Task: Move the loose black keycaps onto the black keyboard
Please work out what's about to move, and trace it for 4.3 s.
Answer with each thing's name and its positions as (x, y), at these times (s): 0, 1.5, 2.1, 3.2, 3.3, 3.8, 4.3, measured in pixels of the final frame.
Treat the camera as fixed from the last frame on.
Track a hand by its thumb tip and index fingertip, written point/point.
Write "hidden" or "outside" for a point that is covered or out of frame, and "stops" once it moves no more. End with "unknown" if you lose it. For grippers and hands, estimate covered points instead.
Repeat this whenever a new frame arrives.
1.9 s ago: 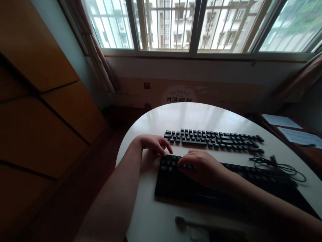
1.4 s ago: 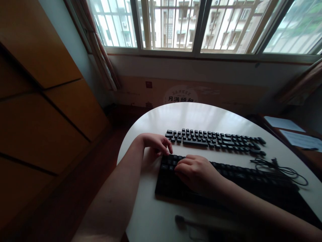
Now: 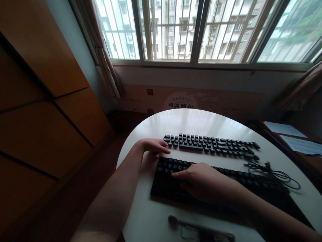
black keycap: (181, 135) (181, 135) (180, 134) (182, 171) (182, 172) (178, 172) (177, 173)
left hand: (171, 155)/(164, 153) (171, 159)/(164, 156) (170, 158)/(164, 156) (172, 159)/(166, 157) (175, 159)/(168, 157) (176, 158)/(169, 159) (177, 162)/(174, 159)
right hand: (182, 182)/(172, 179) (182, 133)/(180, 133) (181, 132)/(178, 132) (185, 174)/(182, 176) (183, 175)/(180, 176) (179, 176)/(177, 178) (180, 177)/(176, 176)

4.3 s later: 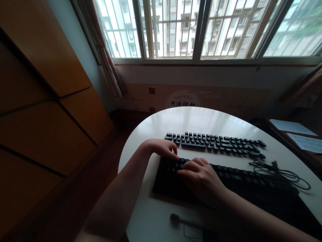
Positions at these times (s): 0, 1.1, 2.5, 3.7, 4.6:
left hand: (179, 160)/(176, 157) (178, 171)/(184, 162) (180, 172)/(184, 161) (178, 165)/(185, 157) (184, 127)/(182, 128)
right hand: (182, 176)/(178, 175) (185, 176)/(181, 170) (213, 154)/(207, 151) (205, 160)/(198, 159) (205, 159)/(197, 158)

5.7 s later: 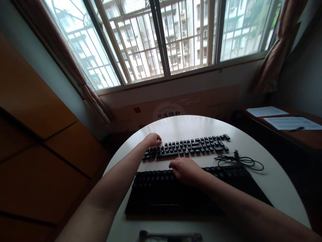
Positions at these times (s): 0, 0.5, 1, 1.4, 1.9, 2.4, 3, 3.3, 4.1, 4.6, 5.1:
black keycap: (160, 143) (157, 152) (151, 182) (153, 184) (155, 174) (159, 174) (155, 185) (155, 186) hidden hidden hidden
left hand: (163, 142)/(161, 142) (157, 155)/(159, 153) (151, 188)/(154, 185) (151, 189)/(154, 186) (155, 178)/(156, 175) (160, 175)/(157, 174) (153, 182)/(157, 170) (154, 187)/(159, 174) (155, 187)/(161, 174) (158, 188)/(162, 174) (160, 189)/(162, 174)
right hand: (174, 169)/(170, 170) (175, 169)/(171, 170) (175, 170)/(170, 171) (175, 170)/(171, 170) (169, 170)/(166, 171) (164, 179)/(163, 176) (159, 189)/(158, 186) (158, 189)/(158, 188) (168, 168)/(169, 170) (170, 169)/(169, 170) (168, 148)/(167, 149)

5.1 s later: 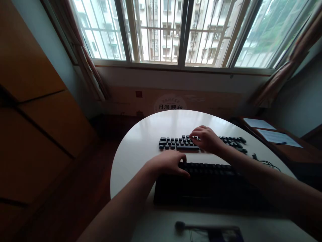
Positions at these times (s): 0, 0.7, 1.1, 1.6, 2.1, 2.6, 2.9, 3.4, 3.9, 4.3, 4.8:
black keycap: (184, 136) (183, 136) (183, 130) (191, 174) (188, 174) hidden hidden hidden hidden hidden hidden
left hand: (189, 178)/(185, 164) (189, 178)/(185, 165) (187, 175)/(184, 163) (186, 165)/(182, 163) (186, 170)/(183, 163) (195, 175)/(188, 164) (195, 175)/(187, 164) (195, 170)/(187, 164) (197, 171)/(191, 163) (200, 172)/(199, 156) (201, 175)/(201, 160)
right hand: (192, 139)/(189, 140) (184, 137)/(182, 136) (184, 131)/(183, 132) (194, 175)/(194, 182) (193, 176)/(185, 170) (196, 177)/(188, 153) (199, 169)/(198, 164) (202, 159)/(207, 165) (200, 157)/(204, 163) (199, 158)/(202, 162) (205, 149)/(204, 150)

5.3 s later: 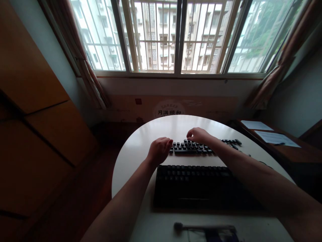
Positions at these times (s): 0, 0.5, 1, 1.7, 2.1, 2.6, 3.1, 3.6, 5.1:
black keycap: (186, 141) (185, 141) (184, 140) (199, 158) (201, 167) (201, 167) (195, 175) (195, 178) hidden
left hand: (172, 140)/(171, 149) (182, 149)/(175, 157) (170, 138)/(167, 150) (186, 156)/(185, 152) (198, 167)/(203, 163) (202, 171)/(199, 166) (182, 160)/(186, 157) (193, 176)/(195, 166) (195, 179)/(191, 168)
right hand: (188, 139)/(187, 139) (185, 140)/(186, 138) (185, 139)/(182, 138) (199, 159)/(194, 156) (202, 168)/(197, 169) (203, 170)/(197, 166) (198, 178)/(195, 176) (196, 180)/(194, 181) (200, 143)/(198, 144)

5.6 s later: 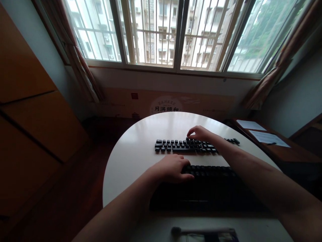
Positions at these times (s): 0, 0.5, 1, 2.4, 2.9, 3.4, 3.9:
black keycap: (188, 138) (186, 134) (198, 173) (199, 177) (197, 179) hidden hidden
left hand: (194, 179)/(189, 169) (192, 179)/(190, 168) (184, 180)/(189, 166) (168, 165)/(170, 156) (175, 159)/(172, 156) (200, 176)/(196, 165) (201, 177)/(194, 166)
right hand: (189, 137)/(187, 138) (186, 135)/(185, 135) (202, 176)/(201, 174) (202, 177)/(200, 179) (202, 179)/(198, 180) (202, 178)/(191, 158) (204, 169)/(198, 163)

